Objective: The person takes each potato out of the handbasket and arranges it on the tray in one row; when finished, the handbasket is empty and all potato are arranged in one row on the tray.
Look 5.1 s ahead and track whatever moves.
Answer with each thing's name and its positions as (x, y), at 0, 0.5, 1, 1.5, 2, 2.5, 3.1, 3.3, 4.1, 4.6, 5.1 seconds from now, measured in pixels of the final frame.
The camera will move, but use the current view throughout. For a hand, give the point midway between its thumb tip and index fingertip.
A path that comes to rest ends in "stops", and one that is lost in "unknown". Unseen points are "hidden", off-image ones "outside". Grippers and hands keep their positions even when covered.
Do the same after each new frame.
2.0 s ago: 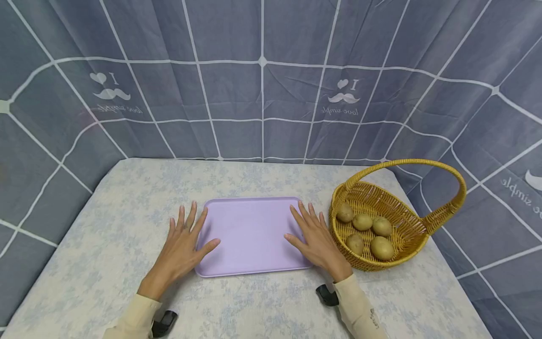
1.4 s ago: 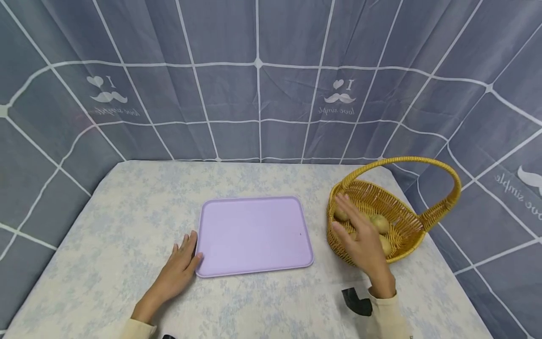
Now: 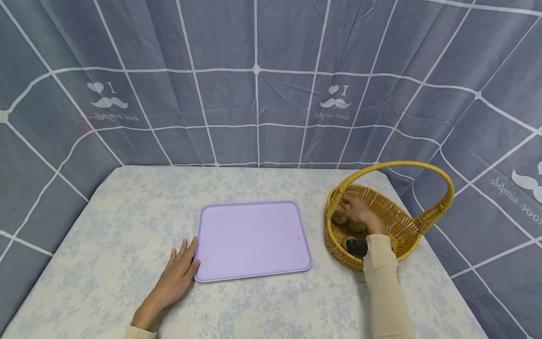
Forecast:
large oval brown potato: (340, 217) (340, 215) (358, 201) (361, 211) (230, 213) (214, 233) (211, 240) stops
right hand: (334, 206) (332, 214) (358, 197) (364, 208) (230, 211) (206, 232) (204, 236) (227, 214) (382, 180) (368, 215) (370, 223)

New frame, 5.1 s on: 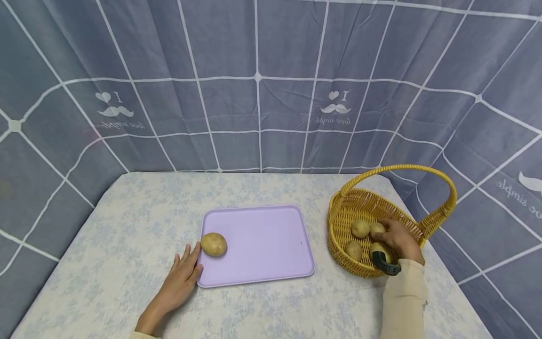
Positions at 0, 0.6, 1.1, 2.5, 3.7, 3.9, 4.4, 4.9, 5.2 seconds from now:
round pale potato: (379, 231) (378, 214) (287, 199) (235, 238) stops
right hand: (373, 227) (375, 211) (285, 199) (228, 237) (382, 199) (385, 190) (341, 209) (344, 228) (350, 224)

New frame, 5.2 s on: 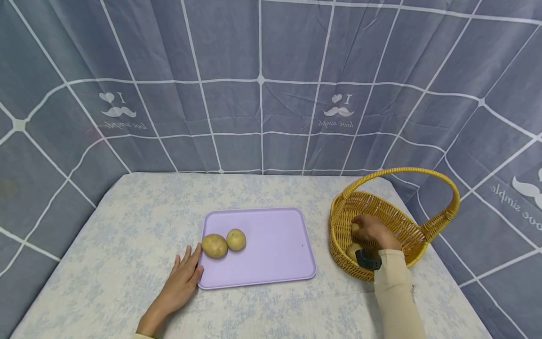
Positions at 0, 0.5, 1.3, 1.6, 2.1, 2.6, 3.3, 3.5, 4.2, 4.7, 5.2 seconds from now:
small yellow potato: (359, 230) (367, 208) (257, 235) stops
large yellow potato: (382, 256) (382, 256) (382, 256) (382, 256) (382, 256) (382, 256) (382, 256) (382, 256) (382, 256) (380, 252) (364, 221)
right hand: (352, 227) (356, 202) (249, 233) (245, 237) (246, 236) (248, 232) (353, 196) (372, 195) (374, 248) (373, 250) (355, 217)

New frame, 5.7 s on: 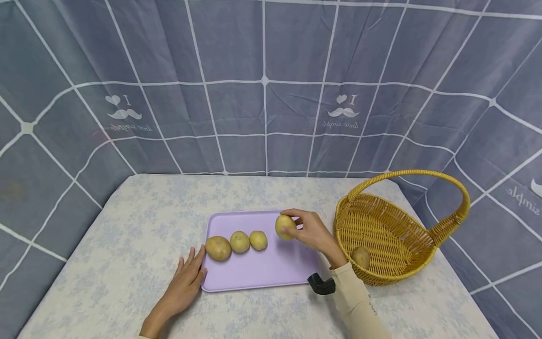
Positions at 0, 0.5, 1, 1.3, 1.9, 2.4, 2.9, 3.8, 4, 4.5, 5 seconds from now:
large yellow potato: (285, 227) (276, 240) stops
small brownish potato: (361, 257) (361, 257) (361, 257) (361, 257) (361, 257) (361, 257) (360, 256) (384, 223) (374, 208) (299, 224) (296, 242)
right hand: (279, 222) (268, 236) (266, 234) (267, 232) (351, 204) (365, 220) (349, 251) (375, 217) (369, 204) (295, 219) (288, 237)

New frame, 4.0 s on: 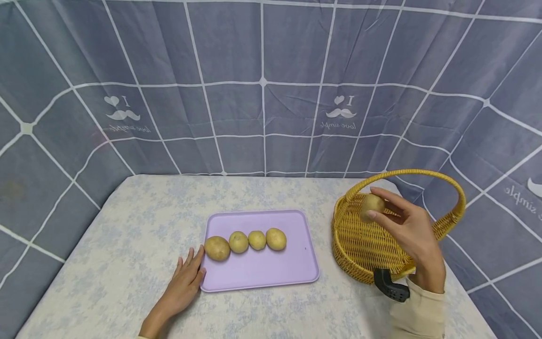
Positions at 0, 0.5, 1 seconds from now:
small brownish potato: (372, 207) (298, 224) (294, 242)
right hand: (366, 203) (293, 219) (287, 236)

